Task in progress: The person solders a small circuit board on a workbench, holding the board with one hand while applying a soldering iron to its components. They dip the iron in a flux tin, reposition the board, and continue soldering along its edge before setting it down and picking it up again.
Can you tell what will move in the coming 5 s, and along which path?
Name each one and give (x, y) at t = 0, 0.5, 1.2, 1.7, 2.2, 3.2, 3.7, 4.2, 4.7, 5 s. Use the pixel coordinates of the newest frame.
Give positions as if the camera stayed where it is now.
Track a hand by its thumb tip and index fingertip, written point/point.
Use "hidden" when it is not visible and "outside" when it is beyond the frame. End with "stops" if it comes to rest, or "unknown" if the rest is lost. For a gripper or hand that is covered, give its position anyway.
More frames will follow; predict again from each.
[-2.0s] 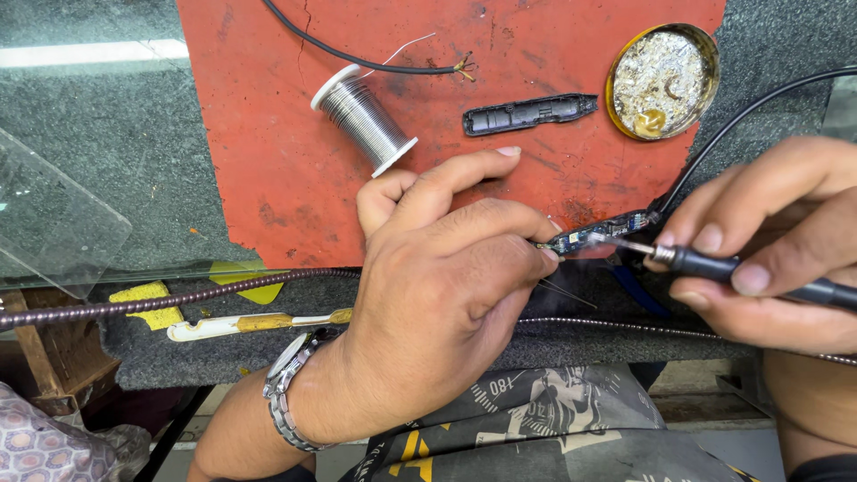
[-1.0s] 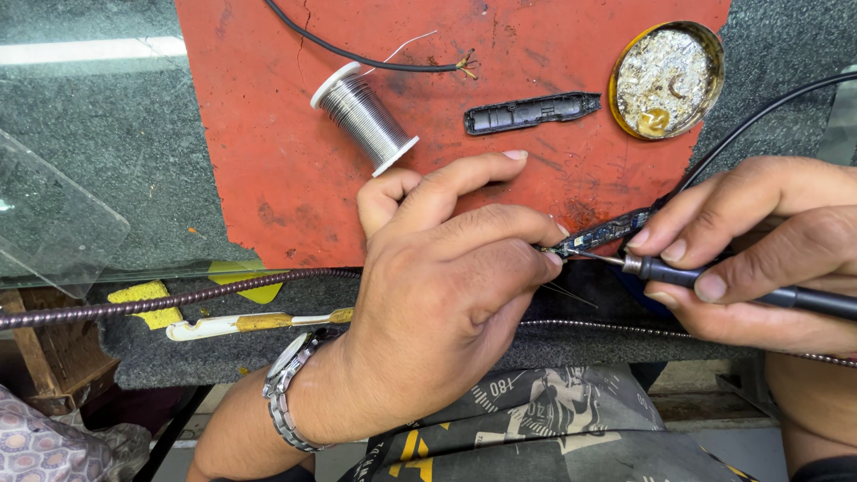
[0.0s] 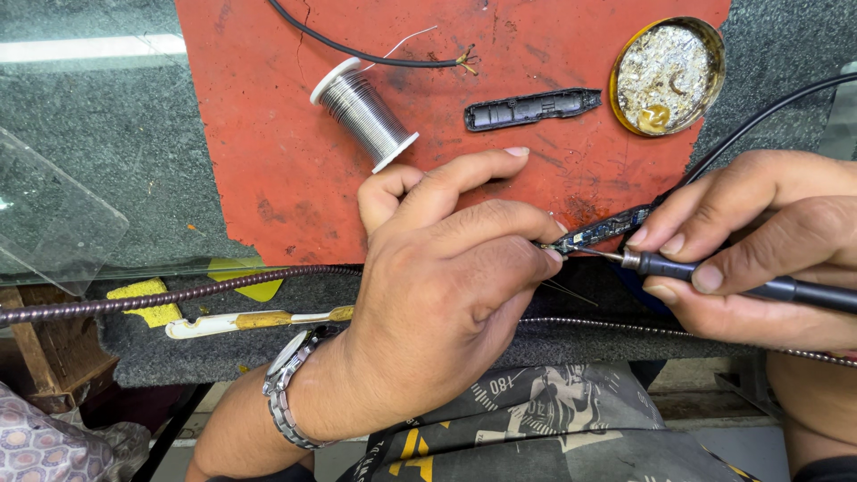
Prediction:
black soldering iron: (710, 276) (709, 276) (712, 277) (712, 278) (708, 278) (710, 275) (712, 276) (716, 302) (713, 308) (712, 307)
right hand: (656, 284)/(724, 276) (652, 281)/(721, 273) (655, 283)/(730, 271) (652, 280)/(729, 275) (651, 285)/(726, 275) (653, 282)/(725, 271) (660, 288)/(723, 281) (656, 327)/(701, 324) (659, 338)/(682, 327) (662, 341)/(680, 329)

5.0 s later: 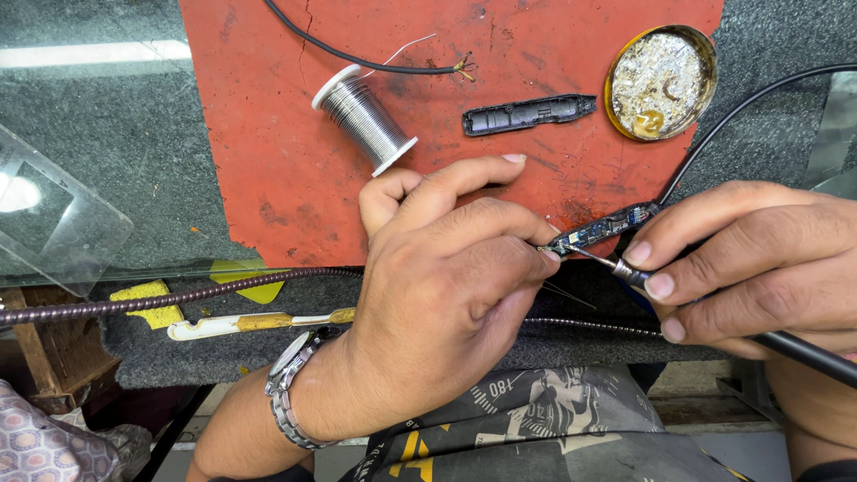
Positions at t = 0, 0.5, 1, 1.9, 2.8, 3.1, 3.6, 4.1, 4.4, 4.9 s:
black soldering iron: (707, 308) (705, 309) (707, 310) (703, 310) (702, 308) (716, 297) (705, 289) (701, 288) stops
right hand: (658, 341)/(675, 329) (664, 345)/(677, 328) (666, 341)/(677, 328) (661, 334)/(677, 330) (661, 337)/(680, 333) (661, 314)/(736, 315) (651, 296)/(718, 291) (644, 295)/(708, 293) (648, 293)/(713, 288) (643, 287)/(709, 282)

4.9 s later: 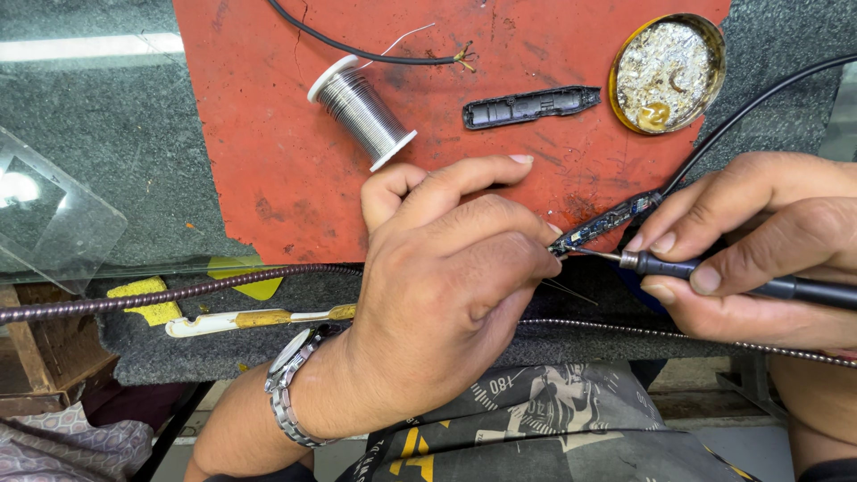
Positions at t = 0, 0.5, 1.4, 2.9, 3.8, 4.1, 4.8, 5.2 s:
black soldering iron: (707, 276) (708, 272) (709, 275) (712, 285) (711, 297) (707, 300) (715, 284) (718, 279)
left hand: (538, 269)/(549, 271) (533, 258)/(543, 250) (532, 261)/(545, 251) (542, 253)/(542, 241) (544, 254)/(544, 241) (539, 255)/(539, 238) (546, 257)/(546, 236) (550, 268)/(552, 225)
right hand: (650, 281)/(719, 275) (651, 280)/(721, 273) (654, 284)/(723, 278) (650, 298)/(695, 297) (653, 321)/(694, 318) (651, 323)/(688, 322) (670, 299)/(747, 304) (671, 291)/(746, 292)

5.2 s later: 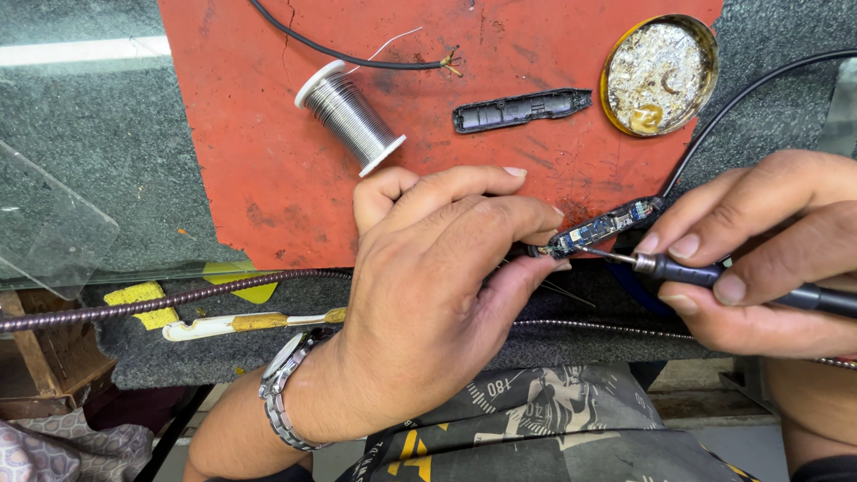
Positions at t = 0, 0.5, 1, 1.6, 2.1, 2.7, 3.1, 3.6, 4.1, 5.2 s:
black soldering iron: (714, 278) (713, 291) (710, 285) (703, 292) (702, 290) (701, 288) (701, 284) (702, 283) (708, 286) (752, 204)
small circuit board with attached cable: (604, 226) (598, 234) (596, 230) (596, 231) (595, 230) (595, 230) (595, 229) (594, 231) (599, 231) (590, 208)
left hand: (545, 268)/(546, 225) (534, 264)/(552, 226) (540, 267)/(558, 223) (553, 277)/(562, 212) (555, 276)/(560, 215) (554, 274)/(563, 213) (556, 274)/(561, 208) (555, 273)/(561, 203) (558, 276)/(565, 201) (546, 248)/(542, 184)
right hand: (666, 291)/(742, 291) (664, 305)/(743, 311) (648, 290)/(721, 298) (642, 306)/(716, 306) (645, 306)/(709, 302) (642, 299)/(716, 286) (640, 297)/(716, 283) (648, 292)/(725, 278) (655, 296)/(732, 282) (686, 191)/(731, 217)

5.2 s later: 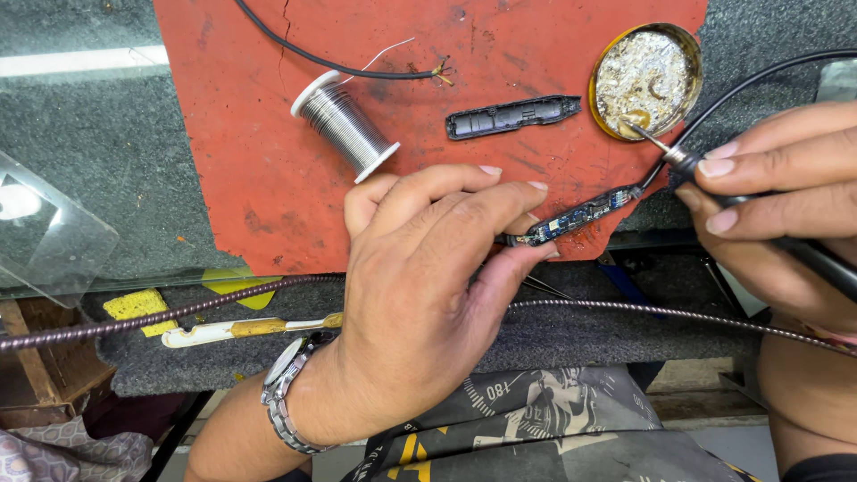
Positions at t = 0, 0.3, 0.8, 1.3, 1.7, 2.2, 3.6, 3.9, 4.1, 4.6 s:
black soldering iron: (743, 208) (755, 188) (702, 292) (700, 293) (700, 293) (698, 292) (698, 318) stops
left hand: (540, 254)/(534, 192) (541, 257)/(536, 186) (545, 263)/(539, 191) (548, 264)/(547, 197) stops
right hand: (679, 195)/(723, 221) (704, 190)/(767, 192) (647, 305)/(690, 303) (641, 298)/(674, 298) (640, 297)/(672, 297) (643, 303)/(678, 300) (636, 328)/(659, 327) (636, 334)/(658, 329) (640, 332)/(660, 333) (641, 329)/(665, 330)

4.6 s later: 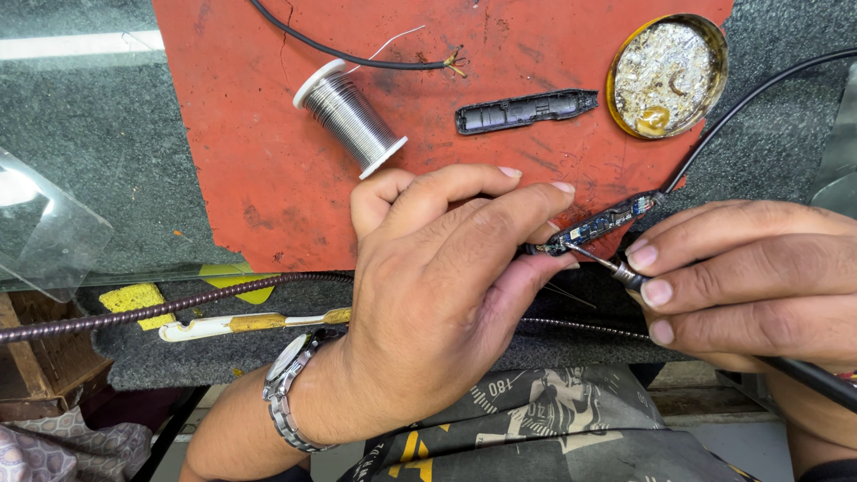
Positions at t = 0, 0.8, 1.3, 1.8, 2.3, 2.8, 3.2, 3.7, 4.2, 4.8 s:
black soldering iron: (707, 323) (709, 294) (708, 294) (713, 292) (707, 292) (710, 289) (710, 288) (707, 288) (717, 286) (730, 306)
right hand: (649, 332)/(674, 334) (648, 303)/(696, 307) (640, 296)/(698, 303) (651, 297)/(706, 307) (646, 298)/(702, 306) (649, 292)/(704, 303) (654, 300)/(705, 302) (646, 297)/(703, 302) (658, 294)/(718, 309) (649, 302)/(716, 317)

